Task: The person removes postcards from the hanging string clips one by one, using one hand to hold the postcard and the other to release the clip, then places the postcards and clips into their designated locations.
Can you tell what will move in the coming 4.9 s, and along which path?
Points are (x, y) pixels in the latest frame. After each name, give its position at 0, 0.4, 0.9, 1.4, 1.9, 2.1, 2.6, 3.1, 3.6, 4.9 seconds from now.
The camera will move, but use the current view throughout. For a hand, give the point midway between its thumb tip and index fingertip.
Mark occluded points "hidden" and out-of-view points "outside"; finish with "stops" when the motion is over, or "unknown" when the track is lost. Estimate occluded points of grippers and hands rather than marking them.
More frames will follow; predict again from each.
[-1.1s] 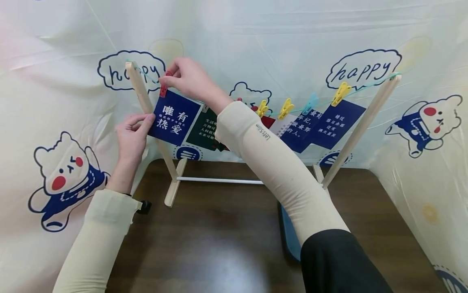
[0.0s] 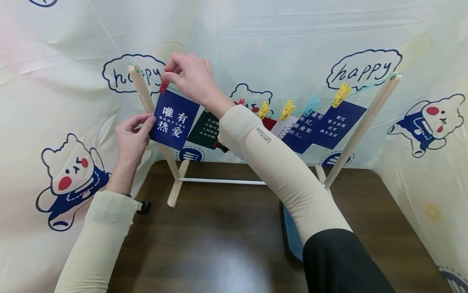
blue postcard with large white characters: (174, 120) (172, 121) (169, 125) (172, 132) (184, 143) (191, 147) (196, 158) (207, 170) (219, 185) (238, 227)
red clothespin: (165, 83) (168, 80) (172, 80) (182, 84) (199, 94) (207, 98) (230, 122) (254, 147) (275, 160) (302, 214)
left hand: (147, 116) (144, 118) (142, 122) (145, 132) (160, 145) (166, 151) (173, 163) (183, 175) (195, 188) (218, 229)
right hand: (156, 73) (159, 69) (163, 70) (172, 76) (189, 89) (195, 93) (220, 119) (245, 144) (264, 157) (292, 212)

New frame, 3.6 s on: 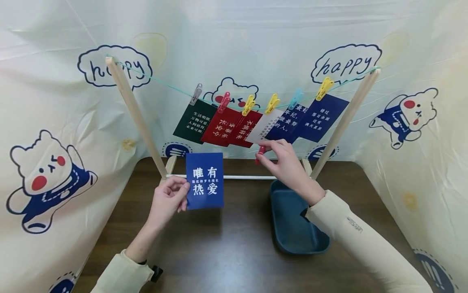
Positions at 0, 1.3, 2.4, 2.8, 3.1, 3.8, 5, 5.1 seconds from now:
blue postcard with large white characters: (205, 181) (225, 222) (226, 227) stops
red clothespin: (260, 154) (288, 207) (286, 218) stops
left hand: (181, 185) (206, 224) (208, 231) (207, 231) (207, 231) (205, 226) (176, 161) (174, 155)
right hand: (251, 152) (280, 205) (280, 216) (281, 215) (282, 212) (273, 200) (239, 148) (235, 144)

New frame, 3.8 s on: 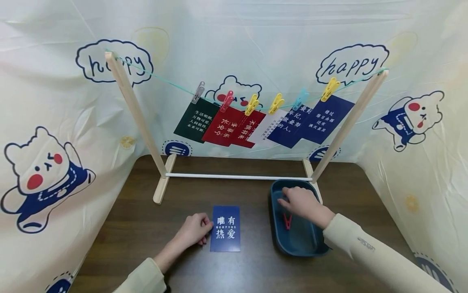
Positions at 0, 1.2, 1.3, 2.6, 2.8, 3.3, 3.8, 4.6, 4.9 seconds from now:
left hand: (204, 226) (177, 160) (174, 155) (173, 120) (173, 120) (171, 122) (168, 122) (160, 124) (159, 127)
right hand: (274, 201) (242, 149) (237, 145) (194, 83) (192, 84) (190, 86) (192, 87) (199, 79) (202, 78)

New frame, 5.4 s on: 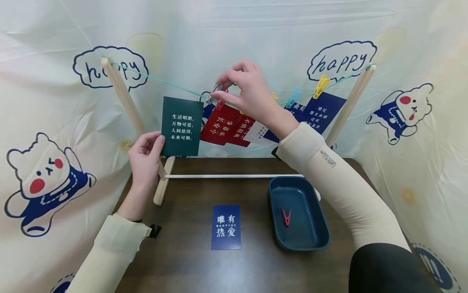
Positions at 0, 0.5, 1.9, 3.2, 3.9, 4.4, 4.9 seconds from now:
dark green postcard: (182, 127) (184, 138) (214, 189) (228, 223) stops
gray clothespin: (214, 94) (224, 118) (264, 180) (296, 214) (300, 223) stops
left hand: (156, 134) (157, 142) (194, 195) (208, 227) stops
right hand: (208, 89) (219, 114) (256, 179) (287, 212) (289, 220) stops

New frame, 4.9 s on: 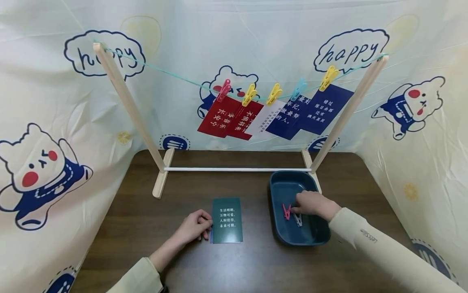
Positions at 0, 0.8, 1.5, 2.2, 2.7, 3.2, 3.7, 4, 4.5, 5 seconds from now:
left hand: (205, 222) (205, 220) (196, 182) (187, 139) (190, 121) (196, 121) (197, 122) (195, 123) (194, 123) (190, 124)
right hand: (288, 213) (281, 200) (276, 166) (256, 132) (232, 94) (220, 85) (219, 86) (219, 87) (219, 82) (224, 77)

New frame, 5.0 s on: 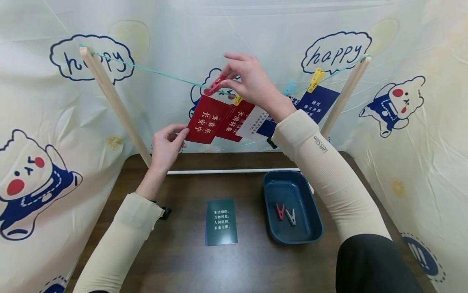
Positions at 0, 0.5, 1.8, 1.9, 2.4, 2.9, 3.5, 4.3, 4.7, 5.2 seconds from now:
red postcard with six characters: (206, 120) (198, 121) (205, 147) (207, 152) (206, 161) (212, 180) (218, 202) (219, 217) (220, 219) (221, 221)
red clothespin: (216, 86) (221, 84) (253, 116) (257, 121) (270, 144) (275, 169) (286, 190) (289, 204) stops
left hand: (181, 127) (174, 132) (181, 158) (182, 161) (184, 173) (190, 188) (197, 211) (201, 226) stops
right hand: (213, 80) (218, 80) (251, 115) (253, 120) (266, 145) (269, 169) (277, 188) (279, 199) stops

